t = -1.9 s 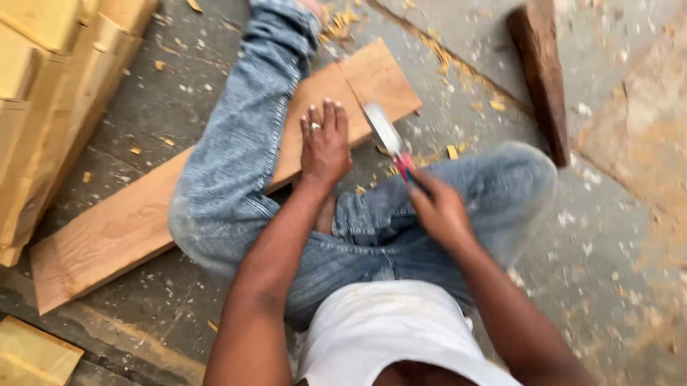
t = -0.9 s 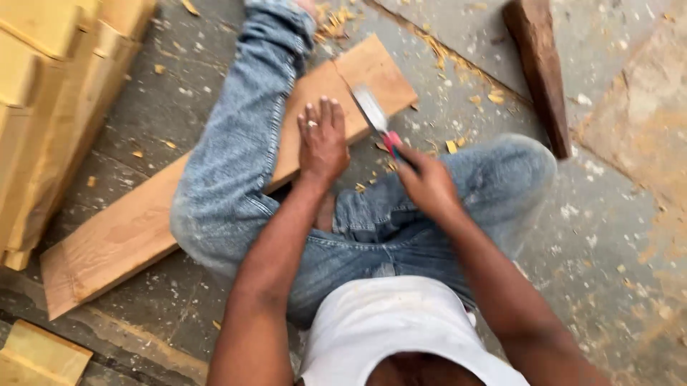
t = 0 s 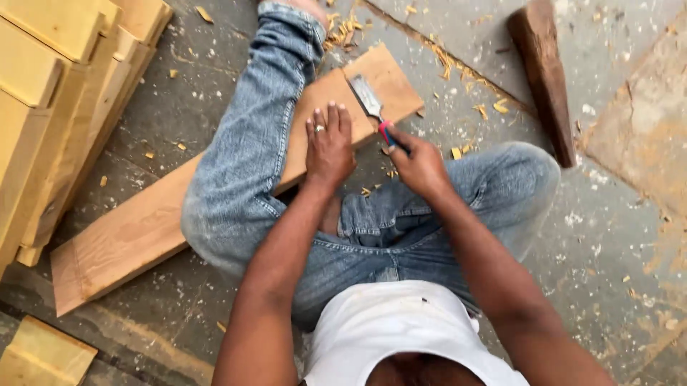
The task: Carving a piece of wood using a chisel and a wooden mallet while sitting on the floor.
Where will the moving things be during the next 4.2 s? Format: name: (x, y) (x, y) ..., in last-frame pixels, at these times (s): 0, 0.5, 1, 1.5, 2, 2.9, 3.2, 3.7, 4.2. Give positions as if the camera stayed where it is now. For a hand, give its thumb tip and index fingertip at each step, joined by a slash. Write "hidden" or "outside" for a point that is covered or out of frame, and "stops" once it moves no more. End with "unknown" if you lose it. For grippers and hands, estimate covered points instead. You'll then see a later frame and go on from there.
chisel with red and blue handle: (382, 125) (435, 72) (446, 86) (482, 78) (495, 118) (422, 123) (420, 109) (437, 131) (402, 126)
long reddish wooden plank: (236, 179) (231, 195) (264, 201) (248, 211) (248, 241) (176, 258) stops
left hand: (346, 147)/(342, 109) (357, 156)/(344, 112) (347, 106)/(305, 69) (338, 126)/(321, 101) (364, 159)/(350, 122) (467, 157)/(439, 129) (463, 140)/(437, 113) (474, 149)/(456, 125) (429, 143)/(443, 106)
right hand: (395, 156)/(396, 134) (414, 106)/(430, 90) (422, 134)/(438, 110) (444, 115)/(463, 95) (479, 148)/(494, 114) (473, 157)/(463, 144) (479, 150)/(470, 137) (517, 171)/(495, 148) unknown

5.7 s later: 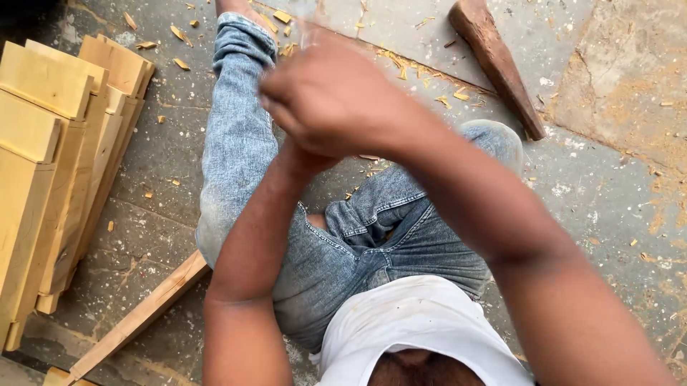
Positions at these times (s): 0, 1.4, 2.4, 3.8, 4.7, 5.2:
chisel with red and blue handle: hidden (384, 95) (379, 83) (401, 104) (393, 123) (391, 123)
dark wooden club mallet: (497, 66) (497, 66) (497, 66) (456, 65) (621, 118) (538, 49)
long reddish wooden plank: (188, 271) (230, 248) (211, 227) (220, 201) stops
left hand: (358, 121)/(355, 82) (195, 226)/(172, 200) (206, 256)/(201, 244) (449, 83)/(429, 56) (423, 108)/(414, 86) (423, 107)/(414, 89)
right hand: (277, 107)/(275, 101) (372, 107)/(365, 102) (370, 106)/(366, 100) (461, 99)/(487, 71) (552, 102)/(551, 105) (502, 127)/(517, 86)

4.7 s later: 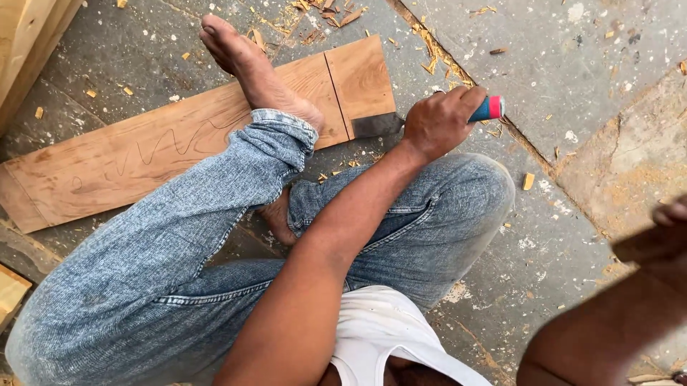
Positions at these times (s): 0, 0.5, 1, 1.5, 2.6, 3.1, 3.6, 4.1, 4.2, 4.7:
chisel with red and blue handle: (429, 117) (428, 115) (431, 99) (422, 90) (423, 86) (421, 77) (423, 72) (418, 72) (413, 74) (414, 77)
dark wooden club mallet: (649, 244) (635, 130) (645, 146) (517, 107) (538, 104) (614, 110) (526, 79) (580, 66) (646, 59) (556, 61)
left hand: (471, 118)/(479, 90) (471, 116)/(476, 93) (471, 89)/(482, 74) (465, 83)/(471, 57) (465, 81)/(465, 62) (467, 67)/(471, 47) (467, 61)/(469, 39) (464, 64)/(463, 43) (459, 65)/(461, 43) (455, 64)/(461, 59)
right hand: (603, 195)/(599, 195) (539, 196)/(584, 158) (594, 212)/(672, 167) (533, 184)/(551, 168) (512, 176)/(542, 148) (566, 192)/(640, 129) (637, 157)/(661, 130) (590, 137)/(606, 117) (582, 137)/(598, 119) (530, 148)/(578, 86)

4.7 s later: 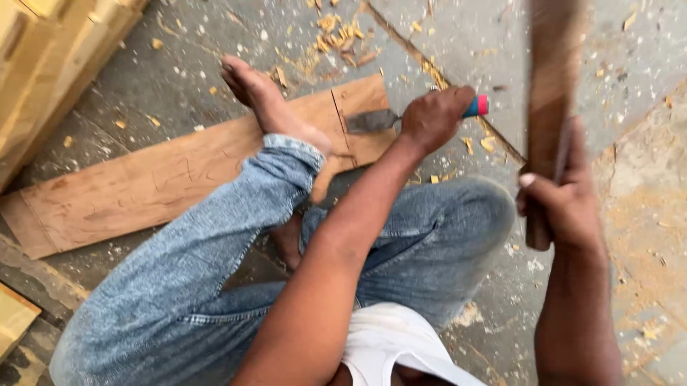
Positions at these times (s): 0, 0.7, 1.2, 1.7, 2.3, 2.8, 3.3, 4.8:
chisel with red and blue handle: (418, 114) (408, 108) (410, 109) (425, 92) (418, 91) (409, 88) (405, 66) (385, 58)
dark wooden club mallet: (550, 107) (568, 107) (595, 109) (577, 115) (514, 101) (517, 93) (639, 198) (529, 148)
left hand: (457, 104)/(462, 99) (450, 99)/(453, 85) (450, 95)/(453, 82) (463, 87)/(474, 77) (457, 71)/(462, 61) (451, 73)/(457, 66) (456, 50)/(449, 28) (425, 80)/(403, 49)
right hand: (527, 186)/(571, 130) (556, 177)/(597, 131) (524, 185)/(551, 158) (539, 194)/(603, 133) (509, 172)/(540, 112) (499, 170)/(543, 100) (609, 162)/(665, 97) (501, 215)/(552, 160)

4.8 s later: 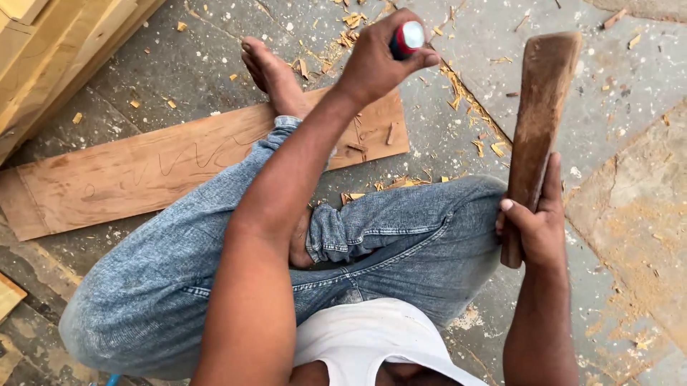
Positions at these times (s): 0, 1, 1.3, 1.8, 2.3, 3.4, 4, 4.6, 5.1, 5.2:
chisel with red and blue handle: (406, 41) (390, 57) (386, 59) (382, 54) (376, 50) stops
dark wooden club mallet: (536, 142) (535, 149) (535, 153) (534, 156) (530, 123) (485, 91) (484, 87) (480, 85) (573, 89) (525, 65)
left hand: (443, 64)/(424, 34) (426, 80)/(403, 61) (421, 84)/(402, 61) (416, 80)/(398, 60) (414, 74)/(393, 57) (411, 76)/(384, 65) (410, 67)/(385, 54) (411, 70)/(388, 56) stops
right hand: (506, 206)/(557, 155) (500, 207)/(555, 159) (503, 210)/(556, 163) (501, 214)/(555, 167) (492, 202)/(568, 146) (458, 152)/(536, 79) (454, 144)/(540, 56) (453, 143)/(544, 51) (445, 133)/(517, 15) (421, 125)/(444, 21)

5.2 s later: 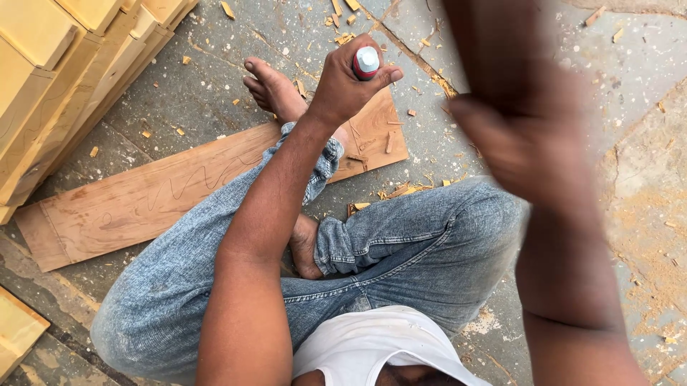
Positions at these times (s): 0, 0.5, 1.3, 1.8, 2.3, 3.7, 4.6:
chisel with red and blue handle: (365, 63) (364, 66) (355, 58) (373, 84) (365, 73) (367, 81) (362, 73)
dark wooden club mallet: (499, 48) (458, 44) (432, 76) (454, 89) (449, 91) (458, 88) (442, 74)
left hand: (401, 76)/(378, 68) (395, 76)/(371, 71) (384, 58)/(364, 59) (407, 97)/(381, 89) (403, 85)/(375, 80) (402, 95)/(377, 88) (398, 82)/(371, 79)
right hand: (414, 117)/(422, 20) (422, 112)/(413, 32) (425, 141)/(464, 56) (441, 145)/(491, 64) (438, 148)/(489, 68) (442, 143)/(504, 54) (425, 117)/(464, 13)

